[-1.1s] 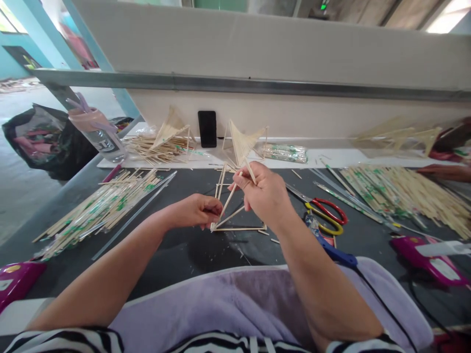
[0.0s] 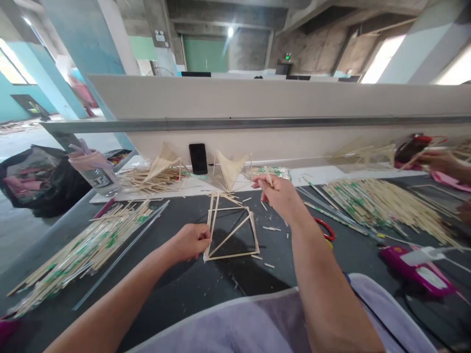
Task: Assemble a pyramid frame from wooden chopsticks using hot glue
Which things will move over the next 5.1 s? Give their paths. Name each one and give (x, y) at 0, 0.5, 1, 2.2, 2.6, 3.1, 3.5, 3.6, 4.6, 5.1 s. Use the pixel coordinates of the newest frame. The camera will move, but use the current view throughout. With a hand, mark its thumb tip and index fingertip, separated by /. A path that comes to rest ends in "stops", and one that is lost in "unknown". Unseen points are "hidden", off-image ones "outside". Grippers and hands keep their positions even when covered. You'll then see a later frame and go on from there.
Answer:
wooden chopstick: (270, 183) (229, 187) (228, 186) (235, 184) (247, 180) (239, 185) (240, 184) (239, 184) (230, 185) (230, 185)
left hand: (209, 241)/(207, 246) (209, 239)/(206, 245) (207, 239)/(206, 245) (212, 236)/(210, 240) (209, 246)/(211, 243) (209, 248)/(214, 246) stops
right hand: (259, 180)/(252, 180) (223, 197)/(214, 192) (219, 194)/(213, 191) (221, 192)/(226, 191) (232, 187)/(234, 189) (225, 193)/(229, 195) (226, 192)/(229, 195) (225, 192)/(228, 194) (219, 190)/(215, 189) (219, 191)/(215, 188)

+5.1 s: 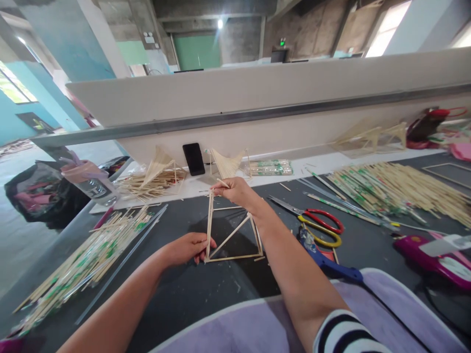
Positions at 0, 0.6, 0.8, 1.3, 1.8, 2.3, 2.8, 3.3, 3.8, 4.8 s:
wooden chopstick: (224, 184) (227, 184) (228, 183) (228, 182) (229, 183) (229, 183) (232, 184) (230, 183) (229, 185) (241, 174)
left hand: (215, 240)/(216, 250) (213, 246)/(215, 250) (213, 252)/(215, 251) (212, 253)/(213, 254) (213, 254)/(214, 253) (213, 252)/(215, 253) (214, 252)/(212, 254) (215, 247)/(212, 254) stops
right hand: (213, 192)/(210, 189) (215, 190)/(213, 190) (216, 191)/(213, 190) (216, 190)/(213, 190) (216, 190)/(214, 190) (216, 190)/(214, 191) (217, 190)/(217, 191) (217, 191)/(216, 191) (216, 191)/(215, 190) (221, 185)/(219, 185)

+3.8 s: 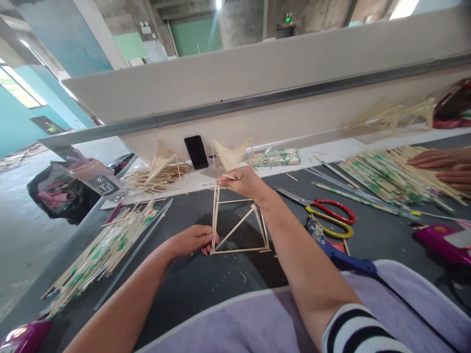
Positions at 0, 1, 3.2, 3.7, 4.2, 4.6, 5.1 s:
wooden chopstick: (216, 218) (217, 216) hidden (207, 182) (207, 183) (216, 186) (214, 186)
wooden chopstick: (230, 177) (243, 165) (262, 300) stops
scissors with red and yellow handles: (311, 206) (311, 206) (312, 202) (309, 201) (381, 181) (276, 233) (260, 209)
right hand: (219, 184)/(217, 184) (223, 177)/(221, 178) (319, 228)/(306, 221) (338, 219)/(319, 199) (362, 207)/(346, 183) (288, 271)/(264, 232) (256, 224)/(254, 202)

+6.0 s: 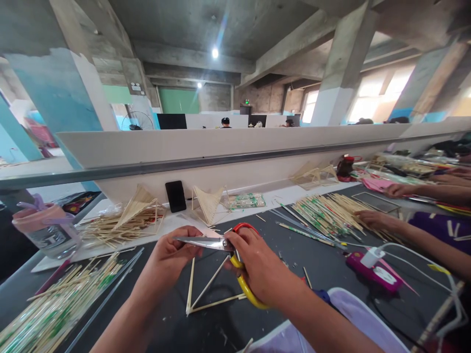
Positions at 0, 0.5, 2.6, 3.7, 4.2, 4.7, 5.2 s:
scissors with red and yellow handles: (227, 246) (224, 250) (222, 248) (226, 260) (225, 250) (223, 255) (228, 252)
left hand: (203, 240)/(201, 245) (201, 243)/(198, 248) (191, 241)/(187, 246) unknown
right hand: (230, 262)/(224, 242) (225, 265)/(224, 249) (223, 262)/(224, 250) (228, 277)/(232, 260) (229, 273)/(230, 252) (227, 273)/(228, 260) (232, 265)/(231, 255)

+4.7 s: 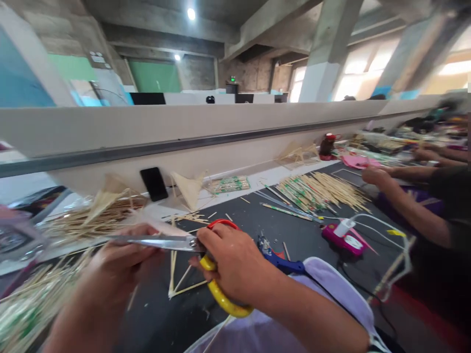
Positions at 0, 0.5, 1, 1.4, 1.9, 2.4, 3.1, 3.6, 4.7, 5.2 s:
wooden chopstick: hidden hidden (135, 295) (135, 298) (136, 303) (134, 293) hidden hidden hidden (162, 290)
scissors with red and yellow handles: (194, 244) (202, 240) (202, 242) (203, 240) (203, 246) (203, 239) (212, 237) (209, 236) (205, 239) (205, 244)
right hand: (197, 263)/(200, 248) (205, 253)/(205, 243) (204, 257)/(205, 247) (210, 253)/(208, 244) (208, 259)/(206, 250) (212, 253)/(207, 243) (210, 259)/(206, 237) (211, 257)/(208, 242) (207, 259)/(207, 243) (212, 259)/(206, 241)

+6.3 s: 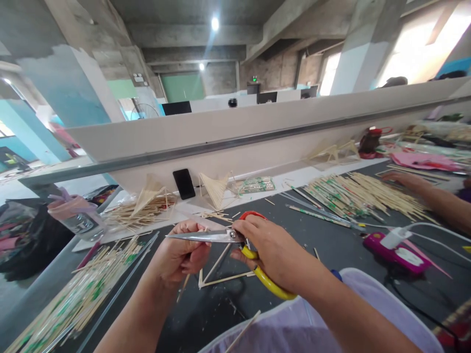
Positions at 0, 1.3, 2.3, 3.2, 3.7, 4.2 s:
wooden chopstick: (188, 276) hidden hidden (206, 232) (210, 257) (215, 290)
scissors with red and yellow handles: (234, 235) (238, 231) (237, 237) (239, 251) (235, 234) (244, 212)
left hand: (205, 239)/(206, 246) (208, 229)/(211, 234) (208, 230)/(206, 250) (207, 232)/(209, 246) (207, 229)/(207, 244) (231, 236)/(230, 254)
right hand: (236, 251)/(236, 240) (242, 246)/(239, 233) (237, 255)/(233, 238) (240, 269)/(244, 268) (236, 251)/(236, 237) (243, 223)/(246, 214)

